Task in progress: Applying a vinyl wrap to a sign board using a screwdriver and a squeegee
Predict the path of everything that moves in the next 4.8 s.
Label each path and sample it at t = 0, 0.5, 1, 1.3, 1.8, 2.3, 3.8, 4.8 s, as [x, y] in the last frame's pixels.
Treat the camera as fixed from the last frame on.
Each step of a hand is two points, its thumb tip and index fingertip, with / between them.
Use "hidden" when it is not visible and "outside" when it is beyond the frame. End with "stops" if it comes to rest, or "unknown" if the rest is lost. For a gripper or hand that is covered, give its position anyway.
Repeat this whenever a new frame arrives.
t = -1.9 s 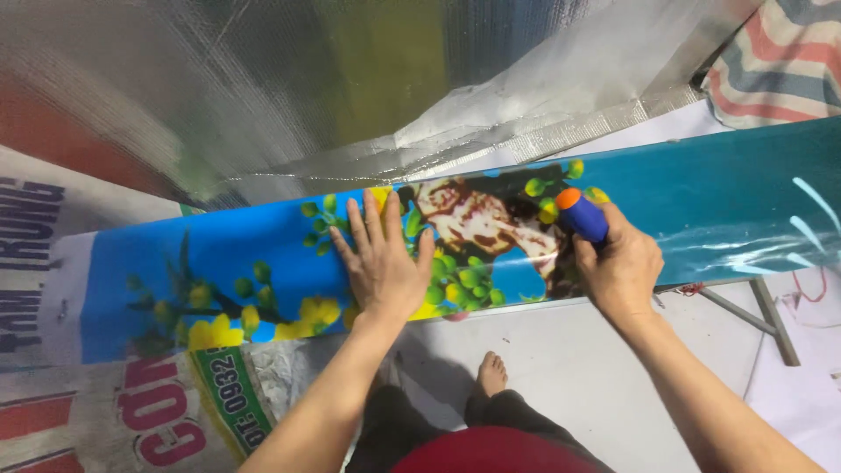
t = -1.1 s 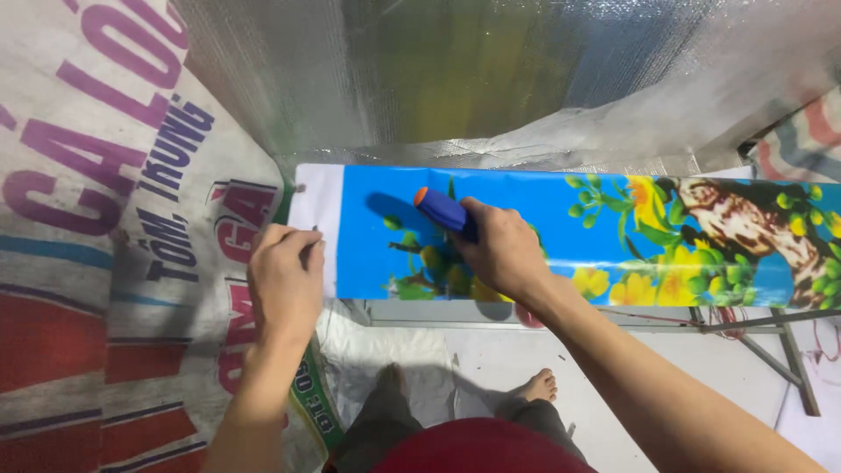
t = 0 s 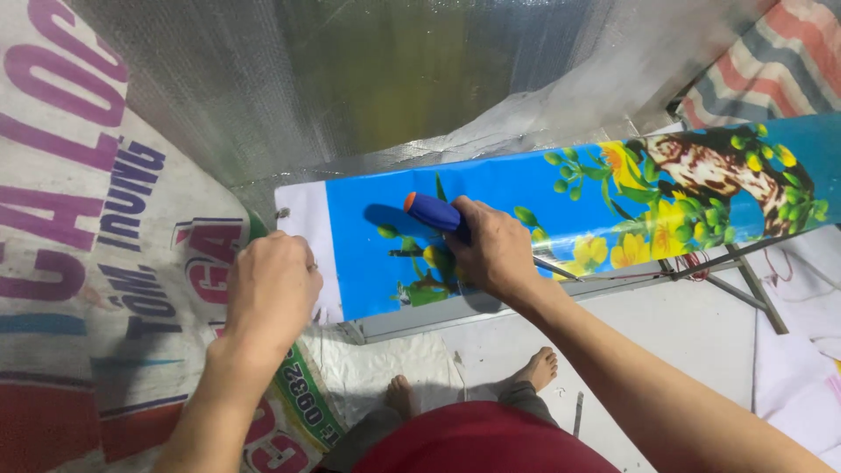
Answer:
blue and orange screwdriver: [457, 226] [455, 224] [461, 226] [505, 123] [401, 162] [395, 165] [329, 156] [299, 147]
left hand: [304, 270]/[306, 276] [313, 270]/[296, 265] [314, 271]/[262, 255] [307, 274]/[285, 261] [305, 273]/[278, 261] [304, 273]/[279, 257] [299, 261]/[299, 248] [299, 261]/[302, 249]
right hand: [450, 238]/[456, 218] [450, 239]/[457, 219] [449, 239]/[457, 220] [475, 138]/[465, 147] [362, 158]/[363, 180] [352, 161]/[355, 186] [294, 186]/[297, 185] [278, 193]/[287, 163]

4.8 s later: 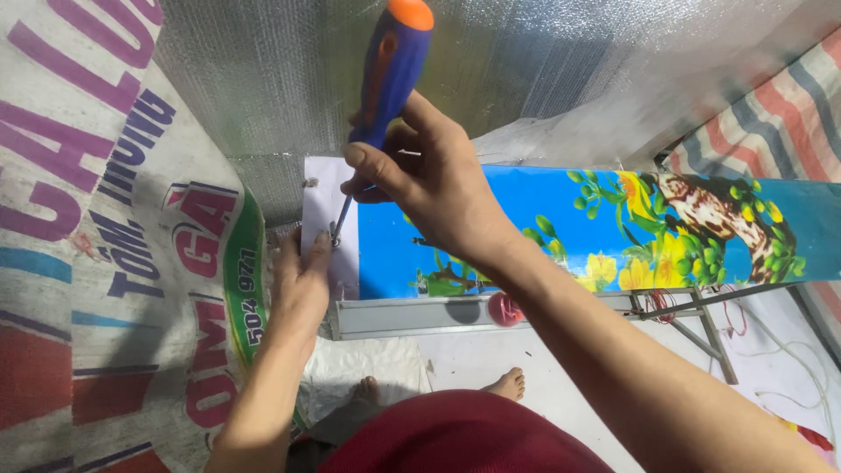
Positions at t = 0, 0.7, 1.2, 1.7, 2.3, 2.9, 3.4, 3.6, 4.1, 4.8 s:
blue and orange screwdriver: [377, 112] [392, 110] [615, 74] [586, 176] [582, 182] [579, 179] [578, 176] [579, 172] stops
sign board with blue floral vinyl wrap: [585, 233] [585, 233] [572, 203] [527, 246] [528, 252] [527, 248] [532, 244] [535, 239] [556, 234] [573, 235]
small metal screw: [334, 243] [337, 242] [336, 236] [342, 224] [324, 249] [313, 266] [320, 252] [333, 234] [330, 248] [325, 250]
left hand: [321, 236]/[321, 226] [322, 237]/[323, 224] [326, 238]/[298, 212] [339, 220]/[315, 204] [320, 248]/[300, 243] [310, 259]/[295, 274] [323, 250]/[291, 258] [335, 244]/[314, 228] [333, 257]/[324, 244] [330, 255]/[332, 255]
right hand: [350, 153]/[357, 127] [363, 147]/[378, 137] [589, 89]/[586, 84] [586, 195]/[583, 186] [587, 205]/[584, 191] [587, 201]/[580, 182] [584, 195]/[581, 187] [586, 190]/[583, 184] [581, 188]/[578, 181] [577, 193]/[574, 177]

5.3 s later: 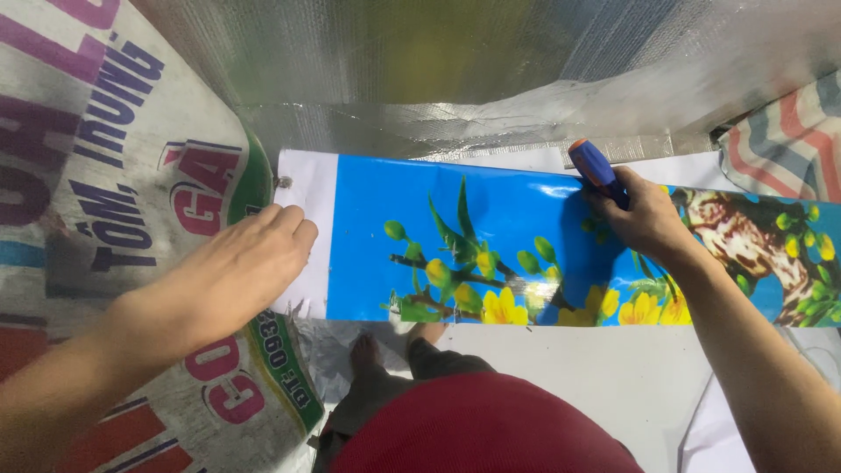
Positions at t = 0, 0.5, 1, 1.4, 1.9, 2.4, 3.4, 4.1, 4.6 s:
blue and orange screwdriver: [598, 171] [597, 172] [594, 171] [593, 170] [595, 168] [590, 168] [592, 164] [493, 97] [410, 151]
sign board with blue floral vinyl wrap: [578, 250] [580, 253] [580, 252] [575, 251] [576, 256] [579, 256] [572, 256] [550, 296] [538, 293]
left hand: [262, 250]/[296, 258] [278, 247]/[293, 258] [303, 229]/[279, 265] [303, 256]/[301, 254] [305, 251]/[293, 248] [304, 228]/[293, 242] [302, 240]/[254, 224] [284, 247]/[277, 225] [279, 251]/[274, 229]
right hand: [594, 200]/[598, 174] [594, 199]/[600, 180] [590, 198]/[595, 173] [589, 198]/[597, 178] [590, 197]/[597, 182] [587, 198]/[596, 182] [589, 194]/[587, 183] [471, 90]/[463, 118] [375, 147]/[396, 179]

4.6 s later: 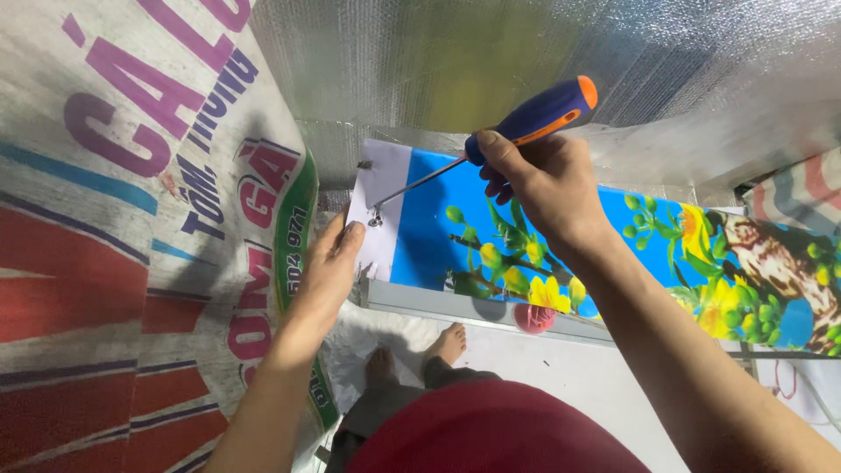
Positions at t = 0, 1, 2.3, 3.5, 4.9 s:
blue and orange screwdriver: [499, 138] [431, 126] [408, 90] [400, 103] [382, 91]
left hand: [358, 228]/[350, 212] [381, 236]/[369, 217] stops
right hand: [473, 132]/[482, 162] [422, 149]/[403, 148] [376, 137]/[375, 135] [386, 154]/[364, 123] [370, 139]/[356, 143]

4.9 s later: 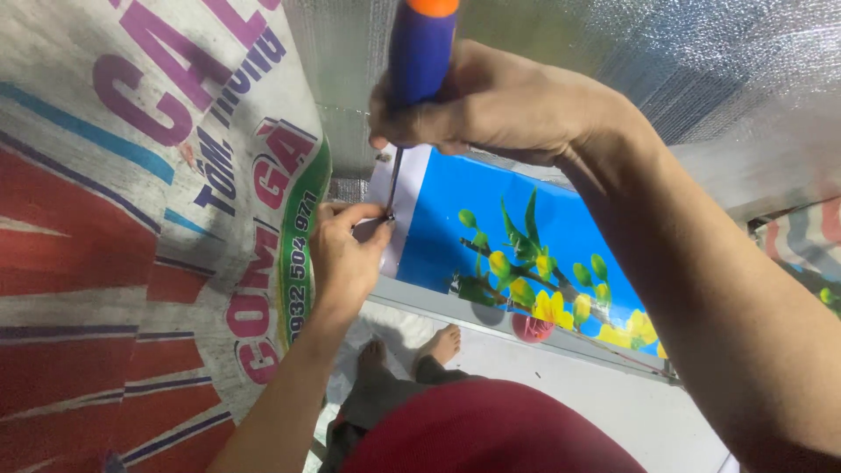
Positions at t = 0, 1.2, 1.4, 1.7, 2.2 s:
blue and orange screwdriver: [413, 89] [423, 77] [418, 80] [436, 94] [426, 73]
right hand: [395, 137]/[380, 139] [379, 93]/[392, 94] [394, 104]/[385, 81] [432, 134]/[398, 87] [403, 83]/[406, 63]

